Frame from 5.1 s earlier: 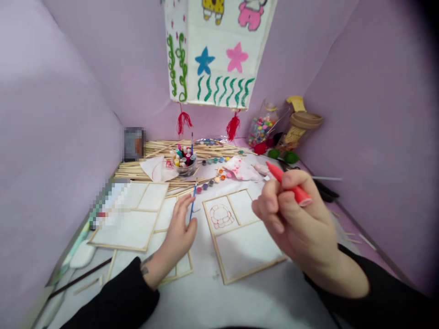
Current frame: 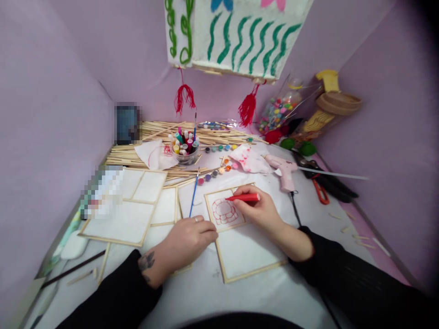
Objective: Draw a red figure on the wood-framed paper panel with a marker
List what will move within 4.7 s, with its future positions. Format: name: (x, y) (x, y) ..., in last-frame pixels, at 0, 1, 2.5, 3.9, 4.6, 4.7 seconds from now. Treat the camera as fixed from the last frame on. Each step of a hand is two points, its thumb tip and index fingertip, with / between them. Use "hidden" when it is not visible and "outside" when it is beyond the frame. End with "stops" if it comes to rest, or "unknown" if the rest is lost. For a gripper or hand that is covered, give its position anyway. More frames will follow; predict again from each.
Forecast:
red marker: (244, 197) (232, 207) (234, 206) (238, 214) stops
right hand: (234, 201)/(235, 197) (226, 209)/(223, 207) (227, 209)/(223, 207) (231, 217)/(229, 215) stops

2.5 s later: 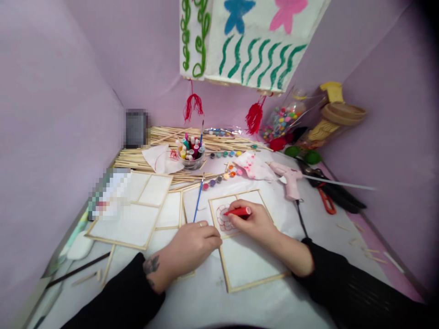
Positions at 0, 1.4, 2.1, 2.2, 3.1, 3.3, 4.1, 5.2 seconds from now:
red marker: (239, 212) (243, 220) (243, 220) (242, 221) (243, 220) (241, 221) (248, 217) (257, 211)
right hand: (232, 215)/(228, 213) (236, 223)/(234, 221) (235, 224)/(232, 223) (235, 223)/(232, 222) (236, 222)/(233, 220) (235, 224)/(233, 222) (242, 220)/(238, 217) (248, 214)/(247, 213)

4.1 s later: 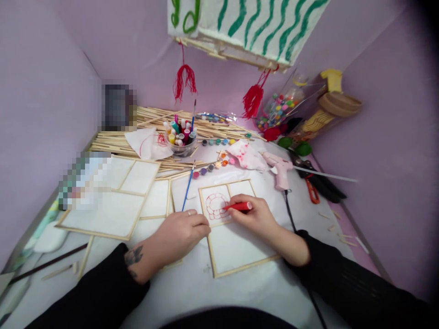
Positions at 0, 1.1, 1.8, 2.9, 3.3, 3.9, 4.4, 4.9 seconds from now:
red marker: (238, 207) (247, 200) (241, 202) (239, 195) (239, 196) (238, 196) (236, 190) (237, 192)
right hand: (231, 209)/(228, 207) (238, 204)/(237, 202) (234, 204)/(232, 204) (232, 199)/(231, 198) (231, 199)/(230, 198) (231, 199)/(230, 198) (230, 194)/(230, 192) (230, 197)/(229, 196)

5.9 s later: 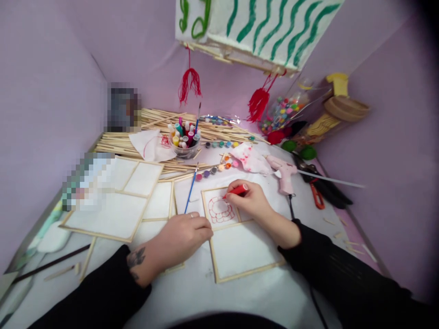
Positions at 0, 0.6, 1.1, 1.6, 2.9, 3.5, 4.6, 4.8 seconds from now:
red marker: (236, 191) (233, 193) (233, 193) (231, 194) (231, 192) (225, 201) stops
right hand: (229, 196)/(228, 195) (228, 198)/(226, 196) (227, 197)/(226, 196) (224, 199)/(222, 198) (224, 197)/(224, 195) (218, 205)/(217, 204) stops

